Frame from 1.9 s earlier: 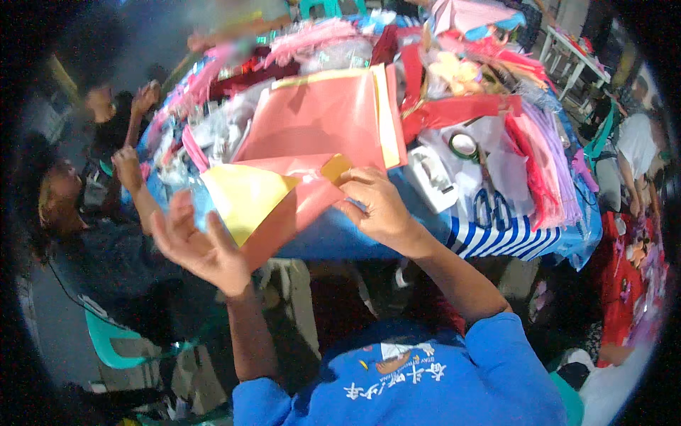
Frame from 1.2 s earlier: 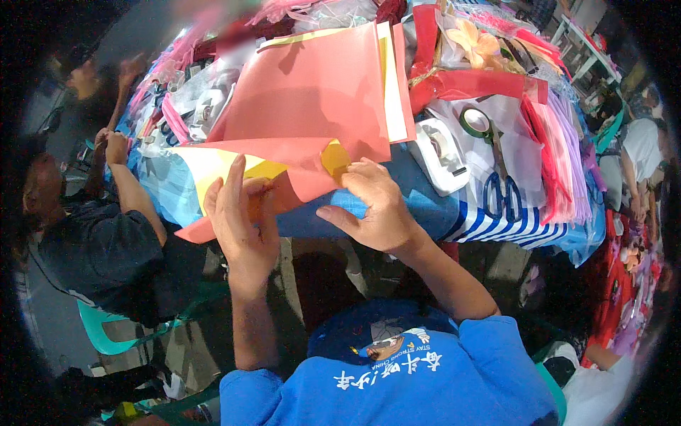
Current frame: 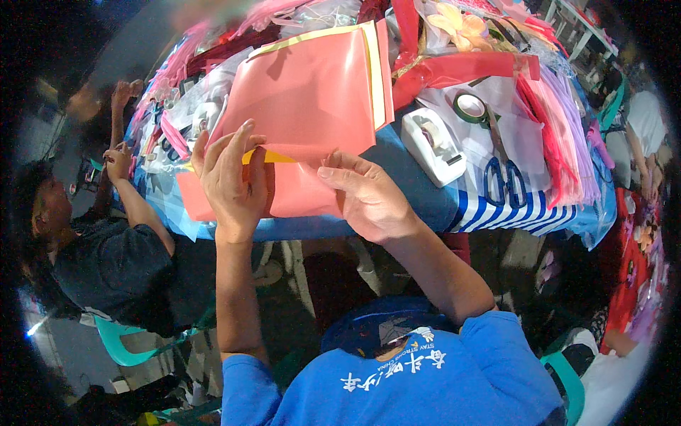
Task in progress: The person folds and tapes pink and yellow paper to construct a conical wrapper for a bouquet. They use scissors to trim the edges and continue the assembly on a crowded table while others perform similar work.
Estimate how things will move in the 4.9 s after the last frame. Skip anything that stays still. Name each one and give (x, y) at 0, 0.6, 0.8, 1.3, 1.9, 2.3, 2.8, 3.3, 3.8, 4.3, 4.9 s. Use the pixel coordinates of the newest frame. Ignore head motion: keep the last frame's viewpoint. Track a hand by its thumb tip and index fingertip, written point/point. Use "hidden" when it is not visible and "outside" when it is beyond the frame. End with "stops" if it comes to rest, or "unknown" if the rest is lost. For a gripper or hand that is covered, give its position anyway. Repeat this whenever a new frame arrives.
pink and yellow wrapping sheet: (283, 185) (288, 186) (290, 188) (275, 177) (208, 126) (179, 108) (173, 128) (264, 215) (300, 196) (328, 226) (326, 227)
left hand: (257, 147)/(252, 121) (249, 169)/(245, 153) (264, 171)/(262, 161) (244, 175)/(236, 165) (152, 103)/(123, 98) (76, 106)/(52, 101) (130, 86)/(87, 52) (184, 216)/(178, 195) (202, 163)/(199, 142) (219, 119)/(224, 96) (219, 122)/(226, 97)
right hand: (326, 168)/(312, 158) (333, 166)/(327, 153) (332, 159)/(329, 150) (304, 147)/(302, 136) (195, 35)/(178, 23) (148, 15)/(168, 3) (138, 20)/(153, 8) (284, 189)/(293, 136) (308, 323)/(278, 212) (375, 212)/(384, 177) (374, 205)/(367, 180)

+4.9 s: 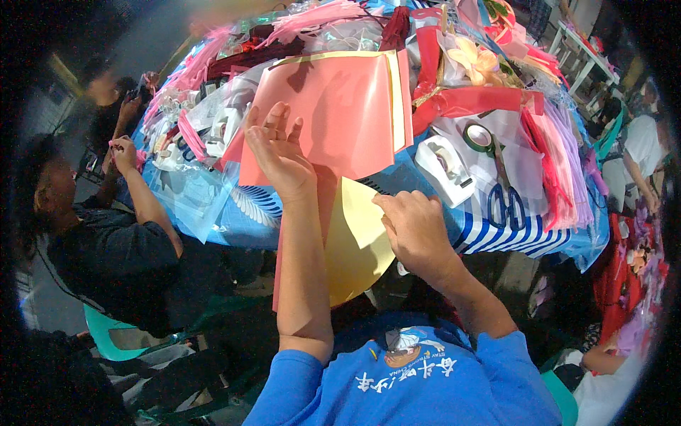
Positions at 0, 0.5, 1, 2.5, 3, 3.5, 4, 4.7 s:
pink and yellow wrapping sheet: (343, 240) (308, 154) (297, 152) (252, 180) (225, 187) (228, 184) (250, 186) (267, 182)
left hand: (250, 128)/(256, 104) (179, 181)/(139, 152) (288, 223)/(301, 176) (268, 214)/(215, 206) (222, 198)/(187, 191) (208, 186)/(173, 174) (240, 210)/(231, 205) (259, 219)/(253, 211)
right hand: (386, 222)/(382, 199) (316, 59)/(305, 50) (279, 68)/(256, 59) (282, 181)/(269, 167) (258, 178)/(246, 166) (259, 170)/(253, 163) (288, 191)/(281, 181) (299, 210)/(293, 202)

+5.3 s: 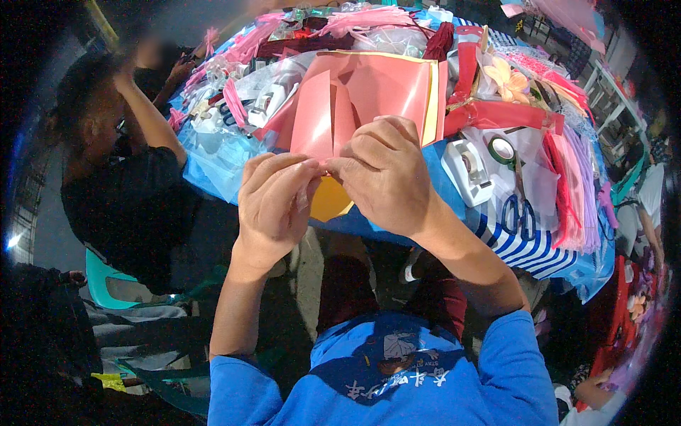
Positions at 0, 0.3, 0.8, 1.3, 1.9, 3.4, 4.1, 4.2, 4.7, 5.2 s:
pink and yellow wrapping sheet: (323, 138) (326, 138) (343, 138) (358, 140) (359, 148) (372, 160) (379, 139) (376, 136) (361, 137) (368, 159)
left hand: (315, 180)/(315, 160) (320, 182)/(319, 167) (332, 190)/(336, 178) (351, 204)/(351, 188) (341, 199)/(341, 187) (447, 145)/(437, 168) (453, 159)/(434, 178) (450, 160)/(431, 178) (451, 157)/(418, 177) (339, 240)/(291, 199)
right hand: (341, 176)/(343, 169) (340, 183)/(342, 176) (347, 189)/(343, 178) (360, 201)/(356, 190) (365, 199)/(361, 192) (370, 211)/(376, 207) (370, 213)/(377, 208) (369, 215)/(376, 210) (368, 213)/(376, 211) (389, 205)/(391, 197)

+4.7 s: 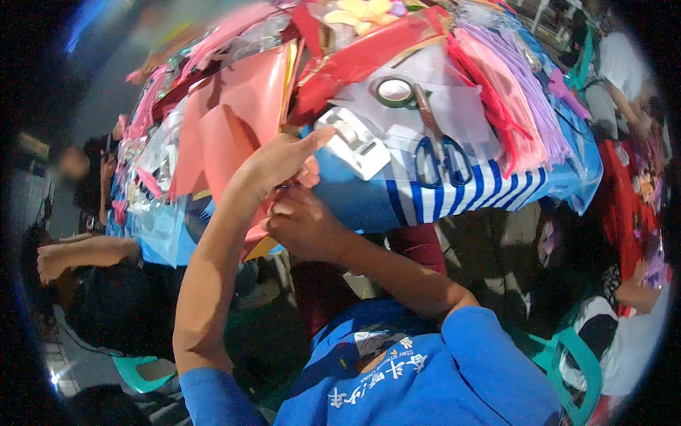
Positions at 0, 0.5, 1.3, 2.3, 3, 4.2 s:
pink and yellow wrapping sheet: (232, 165) (234, 189) (181, 219) (247, 240) (251, 264) (209, 222)
left hand: (328, 135)/(312, 169) (248, 271)/(194, 254) (237, 273)/(185, 248) (159, 277)/(136, 257) (219, 230)/(208, 224) (177, 265)/(175, 252)
right hand: (273, 230)/(277, 226) (276, 220)/(266, 215) (250, 222)/(229, 218) (251, 183)/(249, 174) (224, 216)/(229, 207) (253, 102)/(253, 110)

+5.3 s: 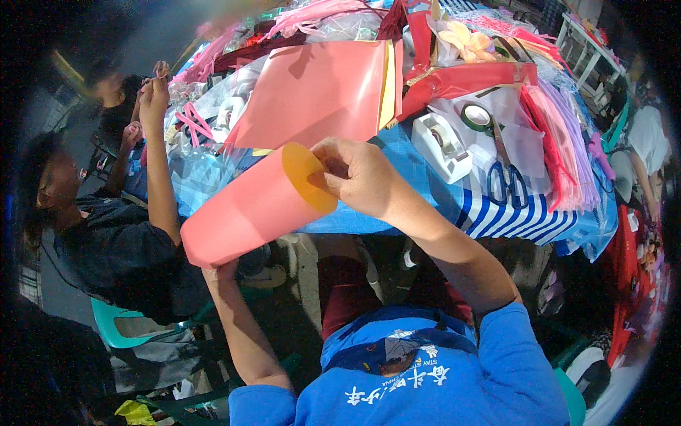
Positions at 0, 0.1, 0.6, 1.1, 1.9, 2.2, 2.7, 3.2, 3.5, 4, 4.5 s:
pink and yellow wrapping sheet: (257, 206) (256, 203) (264, 215) (268, 131) (270, 118) (313, 221) (379, 268) (366, 280) (404, 281) (434, 270) (455, 234)
white tape dispenser: (442, 148) (442, 148) (442, 148) (442, 148) (442, 148) (442, 148) (442, 148) (439, 141) (437, 141) (591, 180) (594, 183)
left hand: (209, 229)/(212, 215) (210, 229)/(213, 215) (211, 240)/(216, 225) (188, 178)/(196, 170) (211, 169)/(214, 162) (228, 194)/(228, 188) (284, 218)/(277, 205) (278, 230)/(270, 221) (330, 230)/(331, 222) (371, 207)/(371, 195) (394, 172)/(408, 167)
right hand: (310, 179)/(306, 157) (309, 183)/(303, 157) (317, 189)/(304, 167) (321, 89)/(314, 86) (331, 82)/(326, 80) (403, 184)/(404, 160) (510, 266)/(512, 226) (437, 180)/(468, 133) (436, 170)/(469, 126) (587, 210)/(620, 190) (594, 200)/(621, 187)

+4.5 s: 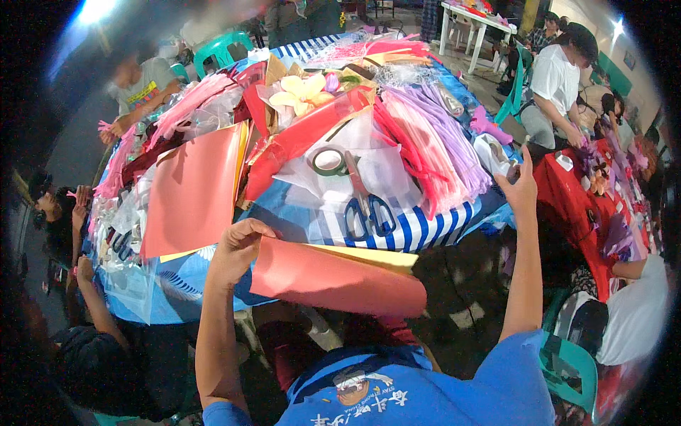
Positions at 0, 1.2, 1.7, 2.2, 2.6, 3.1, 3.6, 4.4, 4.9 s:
pink and yellow wrapping sheet: (338, 279) (296, 291) (254, 307) (248, 310) (246, 312) (271, 283) (274, 235) (257, 280) (263, 308)
stack of pink and yellow sheets: (195, 192) (185, 198) (176, 205) (184, 184) (180, 180) (181, 186) stops
yellow flower bouquet in red wrap: (296, 114) (296, 114) (296, 114) (296, 114) (296, 114) (296, 114) (295, 110) (288, 124) (283, 133)
left hand: (264, 245)/(272, 238) (242, 272)/(243, 264) (213, 286)/(212, 282) (205, 290)/(203, 285) (196, 293)/(194, 290) (200, 237)/(199, 237) (230, 168)/(233, 169) (214, 222)/(222, 217) (224, 247)/(229, 240)
right hand: (499, 175)/(526, 146) (227, 201)/(243, 180) (207, 212)/(239, 171) (216, 200)/(233, 163) (186, 215)/(202, 175) (296, 156)/(301, 153) (268, 150)/(269, 149) (276, 158)/(264, 177) (266, 168)/(266, 177)

